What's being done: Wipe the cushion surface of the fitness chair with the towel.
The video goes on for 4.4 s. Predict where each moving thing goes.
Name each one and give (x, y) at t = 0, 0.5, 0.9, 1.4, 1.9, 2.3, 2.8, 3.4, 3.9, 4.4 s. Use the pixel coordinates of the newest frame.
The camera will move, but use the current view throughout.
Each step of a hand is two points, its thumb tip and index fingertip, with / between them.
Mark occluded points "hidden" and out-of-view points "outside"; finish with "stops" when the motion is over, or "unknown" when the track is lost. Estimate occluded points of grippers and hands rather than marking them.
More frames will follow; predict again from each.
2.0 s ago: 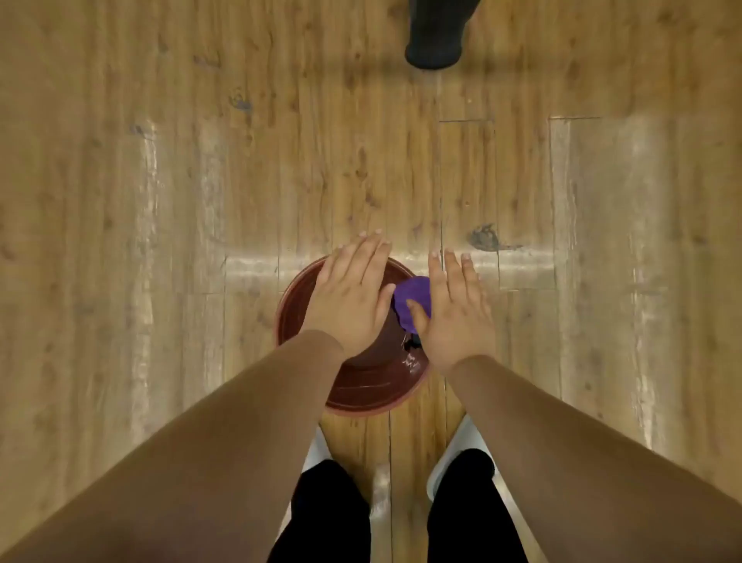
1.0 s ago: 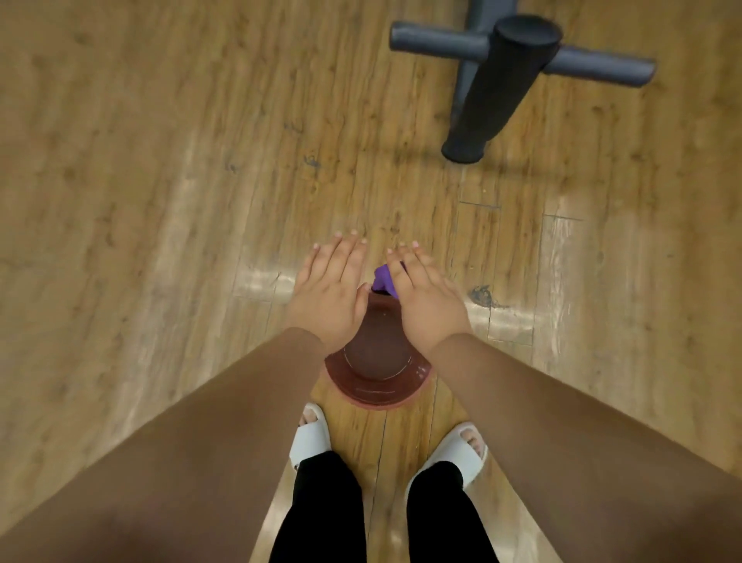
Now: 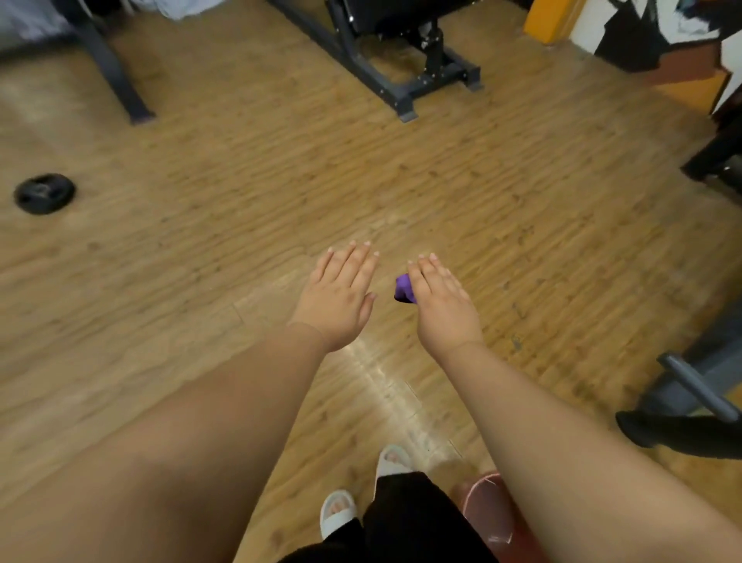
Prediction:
purple towel: (406, 288) (400, 137) (382, 46) outside outside outside outside outside outside outside
left hand: (369, 290)/(363, 257) (368, 135)/(356, 115) (361, 46)/(352, 33) outside outside outside outside outside outside outside
right hand: (430, 299)/(413, 253) (419, 145)/(402, 110) (398, 55)/(381, 21) outside outside outside outside outside outside outside

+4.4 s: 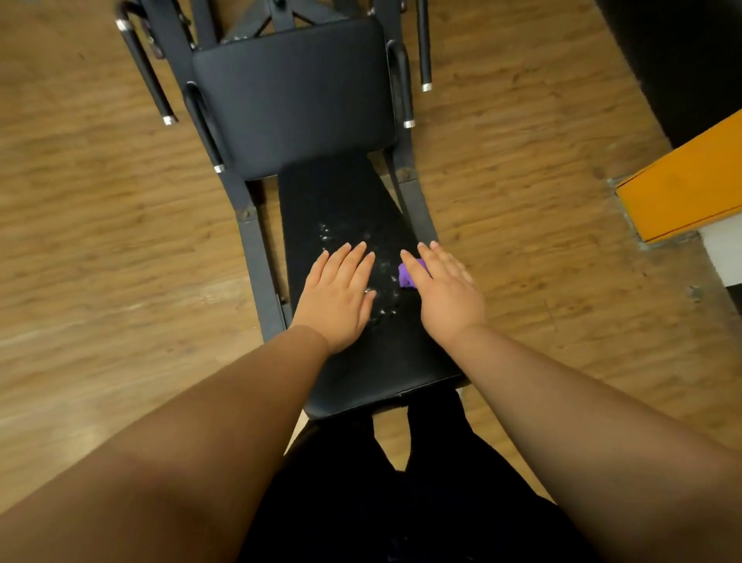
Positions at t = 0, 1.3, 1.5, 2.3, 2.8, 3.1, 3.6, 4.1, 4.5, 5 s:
purple towel: (410, 274) (433, 351) (420, 330) (419, 344) (428, 350) (430, 335) (424, 346) (427, 342) (422, 363) (429, 358)
left hand: (373, 287)/(369, 246) (392, 345)/(366, 324) (391, 346)/(367, 323) (392, 357)/(371, 329) (394, 361)/(375, 330) (394, 361)/(377, 332) (394, 362)/(375, 332) (418, 336)/(436, 352) (411, 348)/(413, 346) (414, 347)/(409, 321)
right hand: (433, 290)/(408, 238) (434, 357)/(416, 351) (421, 331)/(409, 326) (424, 351)/(412, 344) (425, 357)/(414, 344) (427, 343)/(417, 334) (424, 354)/(413, 345) (429, 328)/(420, 300) (426, 346)/(429, 324) (427, 342)/(425, 342)

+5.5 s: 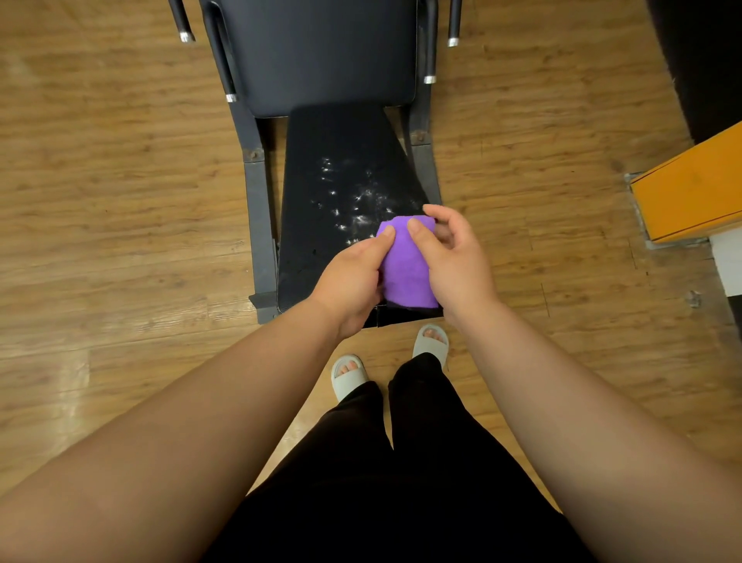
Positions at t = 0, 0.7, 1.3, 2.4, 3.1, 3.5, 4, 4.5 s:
purple towel: (408, 262) (396, 247) (404, 264) (421, 271) (428, 283) (430, 280) (427, 252) (420, 279)
left hand: (392, 230)/(412, 242) (368, 214)/(388, 243) (399, 241)/(404, 244) (379, 260)/(375, 245) stops
right hand: (408, 220)/(415, 215) (397, 235)/(389, 231) (400, 238)/(405, 221) (414, 265)/(401, 256) (420, 277)/(405, 268) (421, 271)/(408, 263) (420, 242)/(411, 235) (412, 268)/(401, 262)

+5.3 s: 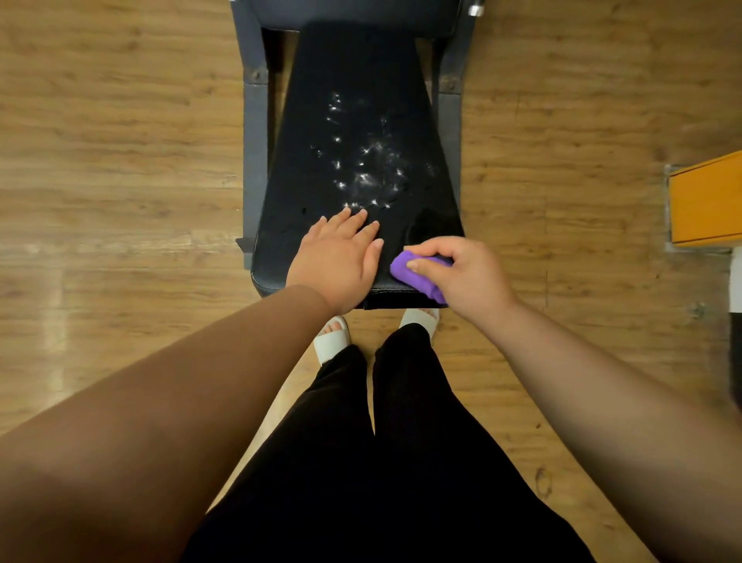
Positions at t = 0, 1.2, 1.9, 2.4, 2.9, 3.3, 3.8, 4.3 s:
purple towel: (417, 274) (425, 268) (438, 238) (443, 264) (443, 254) (442, 251) (435, 219) (434, 202)
left hand: (375, 238)/(374, 216) (379, 242)/(376, 219) (400, 244)/(397, 217) (405, 243)/(396, 218) (403, 242)/(397, 215) (404, 241)/(393, 211) (408, 224)/(400, 195) (407, 222)/(399, 195)
right hand: (412, 260)/(405, 250) (415, 258)/(403, 246) (427, 230)/(416, 221) (432, 255)/(420, 247) (432, 245)/(420, 237) (434, 242)/(421, 235) (430, 207)/(420, 201) (428, 191)/(419, 186)

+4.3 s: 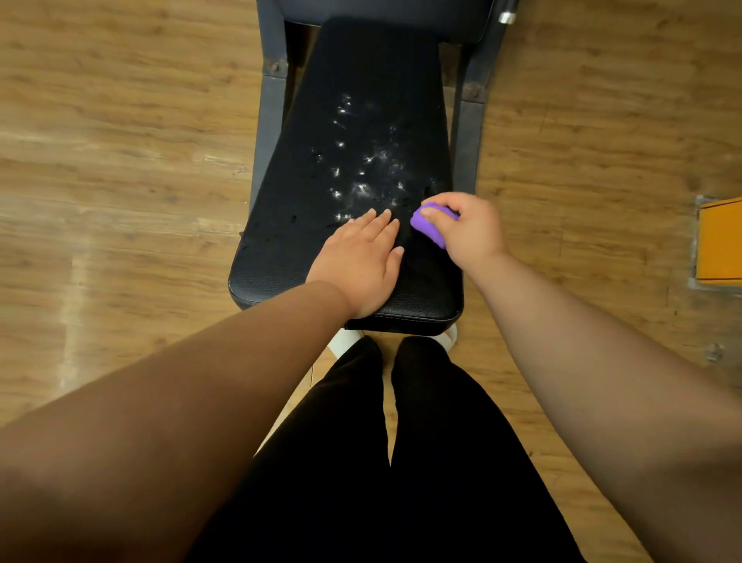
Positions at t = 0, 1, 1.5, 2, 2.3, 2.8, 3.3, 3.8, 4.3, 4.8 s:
purple towel: (431, 223) (437, 235) (439, 231) (438, 211) (438, 236) (437, 223) (434, 207) (432, 181) (435, 182) (438, 198)
left hand: (398, 243)/(394, 213) (408, 247)/(391, 207) (414, 228)/(389, 186) (413, 226)/(390, 187) (413, 225)/(390, 187) (412, 223)/(391, 186) (410, 221)/(390, 183) (418, 200)/(389, 166) stops
right hand: (426, 210)/(418, 205) (432, 220)/(424, 215) (436, 217)/(428, 213) (433, 195)/(426, 192) (431, 226)/(424, 220) (433, 210)/(426, 205) (430, 195)/(422, 193) (428, 168)/(421, 169) (432, 171)/(427, 168) (433, 186)/(427, 184)

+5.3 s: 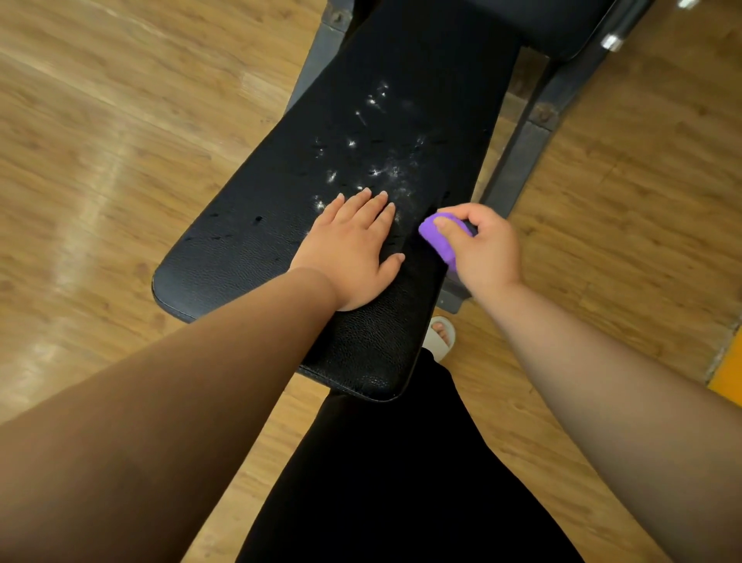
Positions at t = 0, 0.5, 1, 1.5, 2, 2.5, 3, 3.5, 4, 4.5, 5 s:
purple towel: (442, 236) (453, 205) (443, 207) (431, 235) (439, 226) (448, 199) (455, 179) (446, 192) (444, 204) (450, 195) (458, 173)
left hand: (401, 248)/(391, 194) (401, 247)/(392, 192) (415, 231)/(399, 176) (414, 231)/(398, 177) (412, 227)/(398, 176) (412, 224)/(402, 174) (421, 208)/(411, 157) (423, 207)/(413, 155) (422, 207)/(414, 154) (430, 204)/(411, 161) (438, 185)/(428, 141)
right hand: (444, 217)/(437, 214) (457, 187)/(451, 185) (444, 193)/(439, 191) (432, 220)/(426, 214) (440, 208)/(432, 202) (450, 182)/(441, 179) (457, 162)/(449, 161) (449, 176)/(441, 174) (446, 191)/(439, 188) (453, 179)/(446, 178) (462, 157)/(457, 160)

